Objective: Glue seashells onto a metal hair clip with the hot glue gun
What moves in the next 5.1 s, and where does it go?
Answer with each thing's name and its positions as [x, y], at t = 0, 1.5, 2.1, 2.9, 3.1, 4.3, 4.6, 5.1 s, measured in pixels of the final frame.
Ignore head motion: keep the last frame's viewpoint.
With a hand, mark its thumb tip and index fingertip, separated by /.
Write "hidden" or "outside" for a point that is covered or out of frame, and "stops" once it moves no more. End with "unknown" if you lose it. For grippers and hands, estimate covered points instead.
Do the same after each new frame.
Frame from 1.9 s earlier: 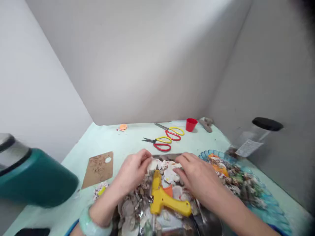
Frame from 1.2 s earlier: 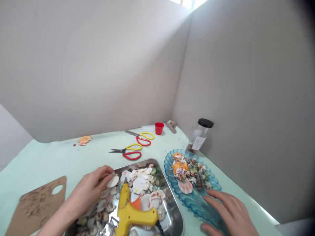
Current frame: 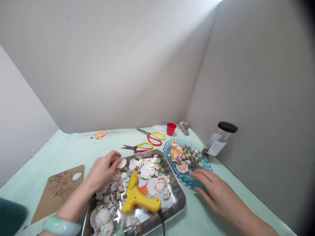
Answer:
metal hair clip: hidden [136, 169] [137, 170] [137, 172] [137, 174] [136, 173] [138, 176] [132, 171]
left hand: [120, 158]/[121, 160] [135, 171]/[139, 172] [136, 174]/[139, 168] [131, 172]/[136, 173] [130, 173]/[135, 176] [128, 174]/[132, 179] [131, 178]/[138, 179] [123, 171]/[130, 171]
right hand: [197, 186]/[189, 177] [142, 172]/[140, 173] [144, 172]/[142, 175] [141, 174]/[144, 182] [141, 176]/[143, 183] [140, 178]/[144, 187] [142, 179]/[146, 188] [144, 201]/[147, 189]

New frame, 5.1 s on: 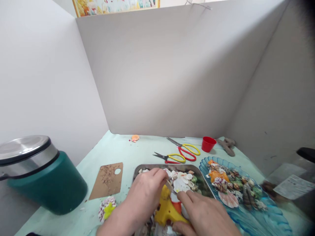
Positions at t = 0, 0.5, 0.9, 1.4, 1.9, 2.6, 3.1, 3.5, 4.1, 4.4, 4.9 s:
yellow hot glue gun: [166, 208] [166, 208] [166, 208] [166, 208] [166, 208] [166, 208] [166, 208] [166, 208] [166, 208] [170, 209] [178, 176]
small white speckled scallop shell: hidden [168, 189] [176, 192] [177, 195] [177, 196] [177, 194] [176, 191] [178, 192] [171, 184] [162, 175] [154, 169]
metal hair clip: [169, 182] [174, 183] [179, 184] hidden hidden hidden [179, 186] [178, 187] [177, 188] hidden hidden
left hand: [160, 179]/[167, 182] [163, 183]/[172, 181] [173, 190]/[181, 185] [175, 192]/[182, 192] [180, 203]/[188, 189] [178, 199]/[194, 184] [173, 198]/[182, 179] [177, 198]/[185, 184] [173, 192]/[176, 179] [171, 176]/[167, 167] [163, 167]/[159, 167]
right hand: [180, 222]/[183, 208] [179, 207]/[175, 189] [180, 193]/[177, 184] [177, 195]/[177, 196] [182, 191]/[179, 192] [180, 192]/[178, 190] [183, 194]/[182, 191] [181, 193]/[184, 197] [182, 196]/[180, 197] [183, 235]/[180, 220] [191, 196]/[184, 175]

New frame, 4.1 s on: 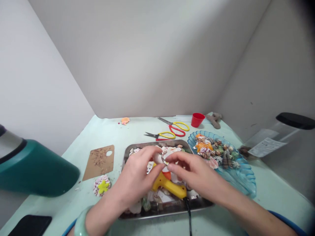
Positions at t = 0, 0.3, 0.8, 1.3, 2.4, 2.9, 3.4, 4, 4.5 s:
yellow hot glue gun: [162, 181] [159, 178] [165, 151] [186, 133] [178, 136] [178, 141] [173, 141] stops
small white speckled scallop shell: [158, 159] [150, 152] [141, 146] [171, 222] hidden hidden hidden [136, 187] [131, 186]
metal hair clip: [164, 161] hidden hidden hidden hidden hidden hidden hidden [141, 178]
left hand: [160, 165]/[163, 154] [158, 152]/[155, 144] [149, 144]/[145, 145] [186, 227]/[180, 220] outside outside unknown
right hand: [169, 167]/[167, 168] [170, 196]/[168, 186] [177, 166]/[171, 149] [190, 142]/[190, 144] [180, 145]/[182, 141] [183, 149]/[185, 148] [146, 186]/[144, 176] [163, 166]/[155, 167] [164, 179]/[157, 175]

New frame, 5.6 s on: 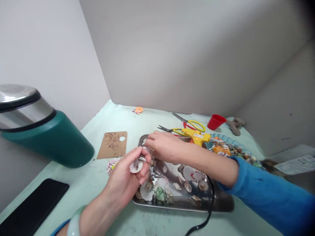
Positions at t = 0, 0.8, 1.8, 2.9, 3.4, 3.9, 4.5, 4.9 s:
small white speckled scallop shell: [136, 167] [131, 163] [132, 164] [137, 167] [137, 170] [133, 165] [128, 162] [127, 161]
metal hair clip: [142, 158] [137, 154] [138, 155] [144, 159] [146, 164] [140, 159] [134, 155] [132, 154]
left hand: [143, 149]/[148, 154] [135, 147]/[140, 150] [139, 147]/[142, 152] [145, 151]/[149, 158] [146, 151]/[151, 158] [142, 150]/[146, 153] [133, 147]/[137, 147] [132, 147]/[135, 146]
right hand: [153, 151]/[150, 150] [154, 154]/[152, 151] [174, 145]/[173, 145] [180, 143]/[181, 144] [153, 147]/[154, 150] [168, 156]/[168, 156] [154, 154]/[150, 152] [148, 168]/[150, 160]

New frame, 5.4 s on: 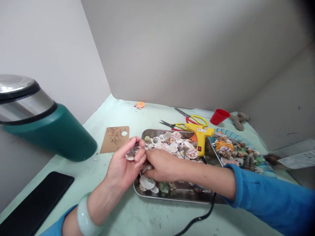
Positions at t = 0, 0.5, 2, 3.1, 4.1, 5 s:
right hand: [148, 172]/[142, 163] [171, 139]/[167, 135] [159, 162]/[155, 164] [152, 164]/[148, 163] [172, 150]/[169, 150] [165, 158]/[166, 160]

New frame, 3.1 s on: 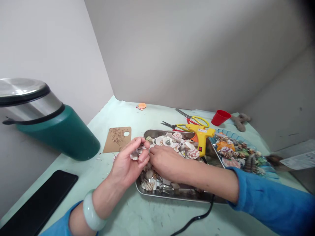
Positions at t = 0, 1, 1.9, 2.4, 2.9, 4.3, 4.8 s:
small white speckled scallop shell: [135, 155] [135, 156] [135, 157] [135, 156] [140, 160] hidden hidden
metal hair clip: [141, 148] [142, 149] [142, 150] [142, 149] [147, 153] hidden hidden
left hand: [140, 140]/[145, 142] [142, 141]/[146, 142] [143, 141]/[146, 142] [142, 141]/[146, 143] [149, 144]/[151, 150] [157, 166]/[160, 170] [158, 163]/[160, 168]
right hand: [154, 164]/[150, 163] [173, 151]/[170, 150] [167, 158]/[168, 160] [151, 159]/[149, 160] [171, 175]/[171, 172] unknown

